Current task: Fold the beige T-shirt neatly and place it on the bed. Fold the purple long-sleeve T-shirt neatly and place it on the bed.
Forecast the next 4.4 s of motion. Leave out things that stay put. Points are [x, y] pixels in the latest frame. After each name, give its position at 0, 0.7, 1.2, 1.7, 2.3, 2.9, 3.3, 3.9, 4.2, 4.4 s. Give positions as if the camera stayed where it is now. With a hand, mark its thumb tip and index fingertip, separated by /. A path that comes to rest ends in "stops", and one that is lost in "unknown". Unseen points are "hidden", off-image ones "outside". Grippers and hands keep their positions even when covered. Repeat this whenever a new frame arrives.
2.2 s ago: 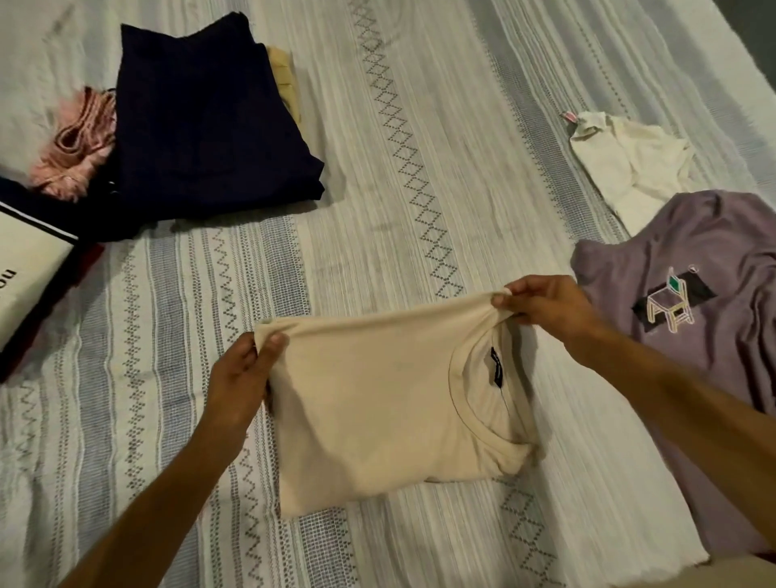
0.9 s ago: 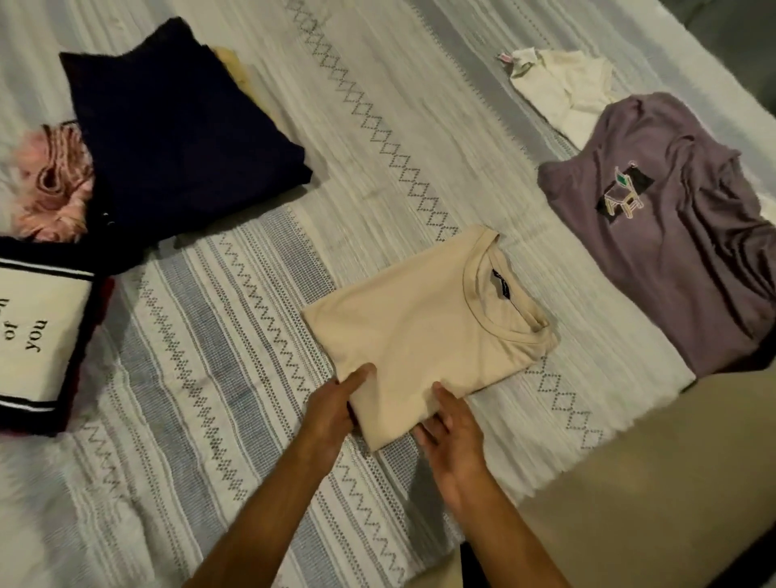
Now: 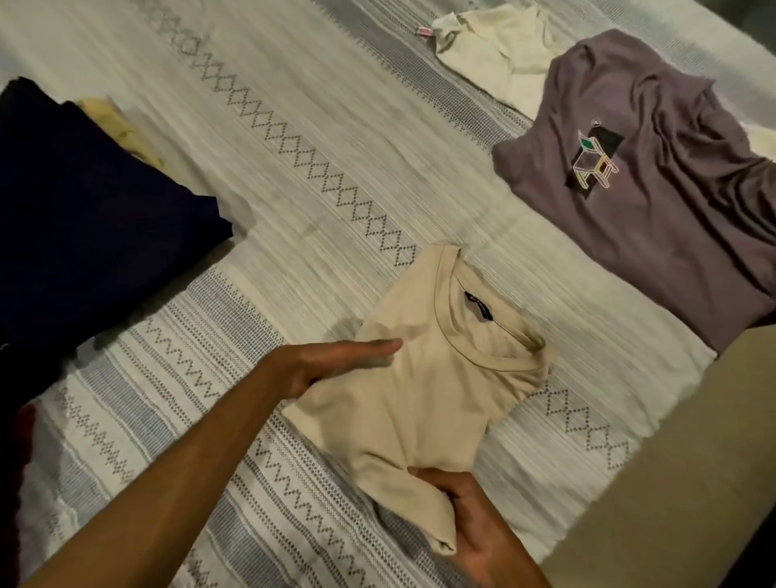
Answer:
beige T-shirt: [418, 388] [382, 449] outside outside outside outside outside stops
left hand: [400, 352]/[395, 366] [295, 456]/[316, 441] outside outside outside outside [148, 543]/[170, 541] [532, 214]/[519, 215] [566, 188]/[516, 160] [553, 172]/[523, 154]
right hand: [405, 494]/[386, 472] [394, 570]/[366, 477] outside outside outside [16, 452]/[39, 457] [203, 447]/[203, 457] [642, 180]/[643, 162] [666, 208]/[669, 189] [706, 180]/[722, 161]

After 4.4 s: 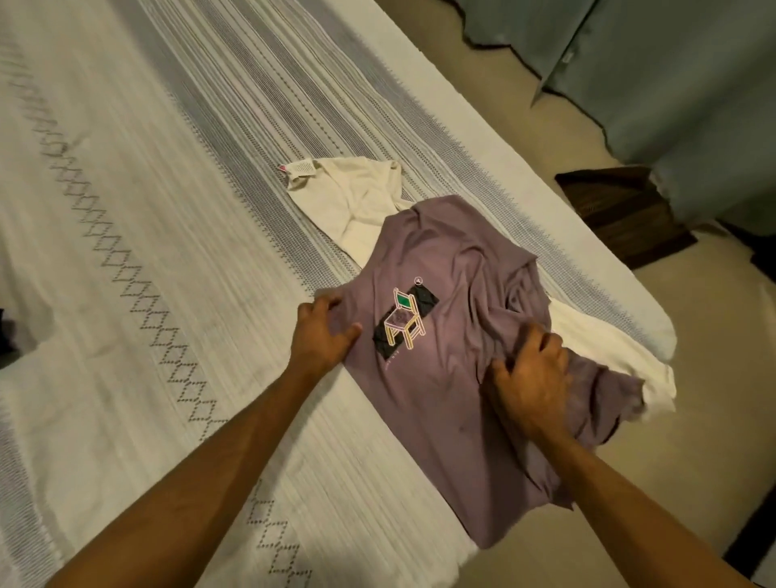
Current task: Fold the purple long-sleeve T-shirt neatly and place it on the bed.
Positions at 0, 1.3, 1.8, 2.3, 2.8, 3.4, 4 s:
purple long-sleeve T-shirt: [467, 358] [256, 500] [246, 521] [244, 499] hidden hidden hidden
left hand: [357, 328]/[339, 303] outside [78, 528]/[49, 495] [14, 496]/[10, 518] unknown
right hand: [500, 358]/[521, 340] [254, 513]/[275, 523] [229, 417]/[250, 382] [220, 370]/[209, 373] unknown

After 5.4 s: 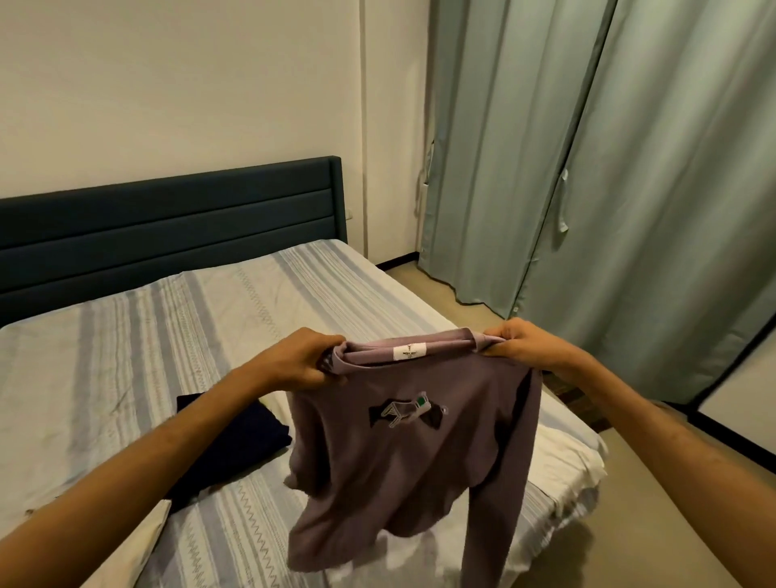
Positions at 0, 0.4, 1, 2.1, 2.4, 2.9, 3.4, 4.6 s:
purple long-sleeve T-shirt: [406, 449] [402, 434] [332, 452] [402, 336] [400, 312] [329, 514] [303, 582] outside
left hand: [343, 374]/[340, 368] [318, 377]/[320, 377] [248, 344]/[233, 349] [362, 252]/[338, 266] [330, 278]/[312, 285] [211, 522]/[225, 519] outside outside
right hand: [477, 350]/[469, 354] [458, 337]/[457, 349] [419, 319]/[440, 338] [478, 277]/[505, 292] [462, 306]/[478, 319] outside outside outside

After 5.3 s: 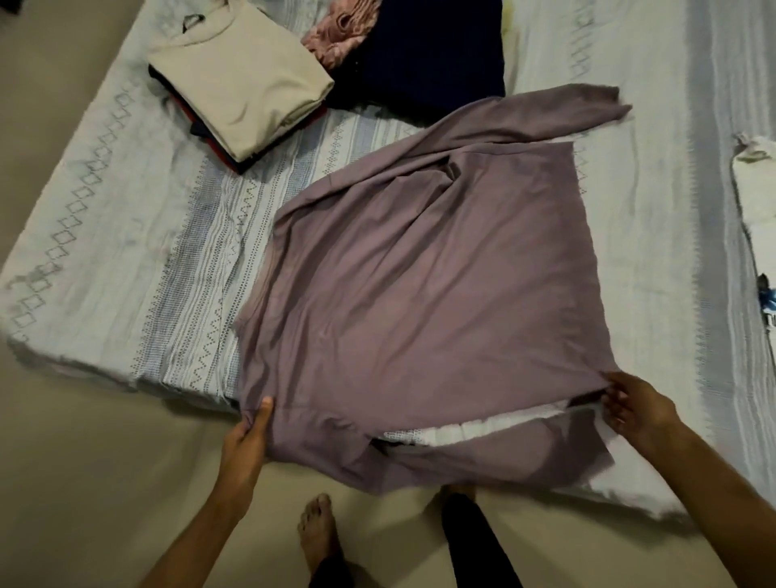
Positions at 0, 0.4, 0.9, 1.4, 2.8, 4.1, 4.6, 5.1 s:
purple long-sleeve T-shirt: [436, 297] [449, 292] [443, 259] [432, 255] [415, 225] [414, 210] [410, 206] [421, 209]
left hand: [270, 395]/[274, 396] [257, 360]/[267, 368] [285, 338]/[256, 308] [294, 319]/[287, 287] [279, 268]/[269, 282] [293, 188]/[295, 186] [285, 184]/[287, 190] [323, 189]/[317, 198]
right hand: [601, 381]/[610, 388] [655, 362]/[663, 369] [583, 295]/[604, 294] [483, 430]/[474, 409] [466, 20]/[474, 37] [328, 184]/[323, 183] [429, 92]/[431, 91] [458, 82]/[453, 71]

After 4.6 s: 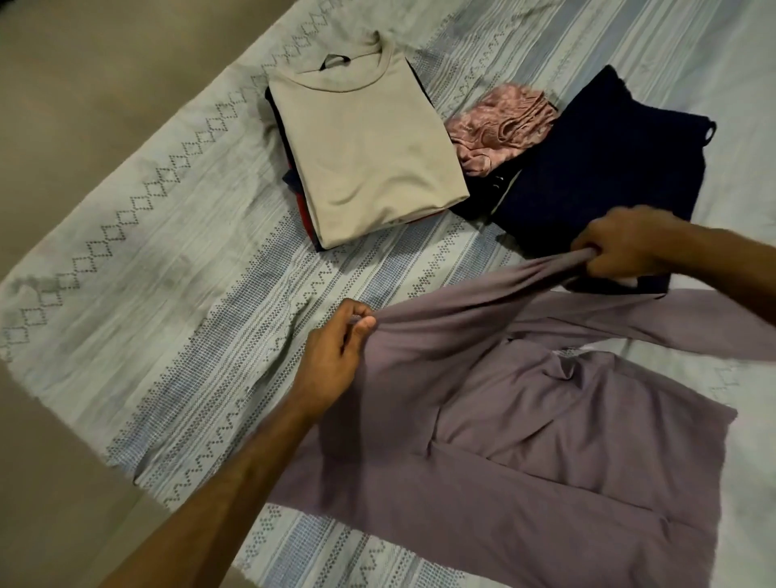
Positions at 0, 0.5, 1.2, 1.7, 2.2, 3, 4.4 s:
purple long-sleeve T-shirt: [515, 418] [526, 423] [518, 433] [515, 441] [517, 434] [530, 453] [517, 455]
left hand: [371, 319]/[370, 323] [413, 337]/[400, 339] [408, 371]/[397, 344] [378, 335]/[377, 334] [367, 361]/[353, 351] [345, 417]/[350, 402] [475, 420]/[465, 392]
right hand: [588, 271]/[592, 271] [636, 281]/[630, 259] [442, 326]/[438, 317] [438, 358]/[426, 339] [604, 328]/[584, 303] outside [709, 577]/[716, 565]

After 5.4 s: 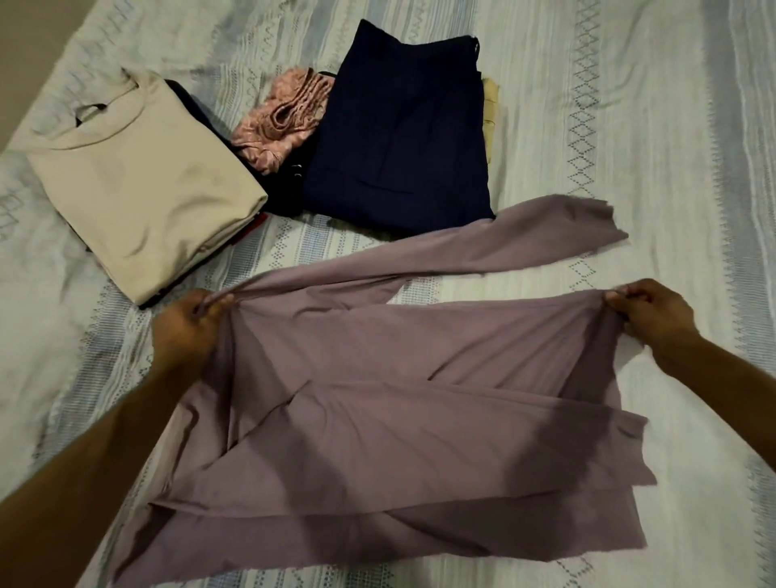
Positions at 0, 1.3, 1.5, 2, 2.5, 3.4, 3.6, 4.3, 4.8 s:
purple long-sleeve T-shirt: [394, 412] [373, 418] [381, 439] [381, 454] [384, 442] [398, 470] [397, 471] [401, 477] [383, 491]
left hand: [228, 294]/[218, 315] [298, 338]/[339, 356] [258, 344]/[333, 361] [201, 352]/[263, 360] [224, 310]/[256, 340] [238, 447]/[251, 458] [210, 461]/[214, 459] [235, 518]/[224, 525] [212, 437]/[218, 449]
right hand: [605, 291]/[613, 297] [423, 413]/[443, 417] [384, 527]/[400, 509] [298, 535]/[294, 536] [518, 334]/[518, 291] [596, 414]/[598, 387] [603, 433]/[606, 405] outside/[298, 537] outside

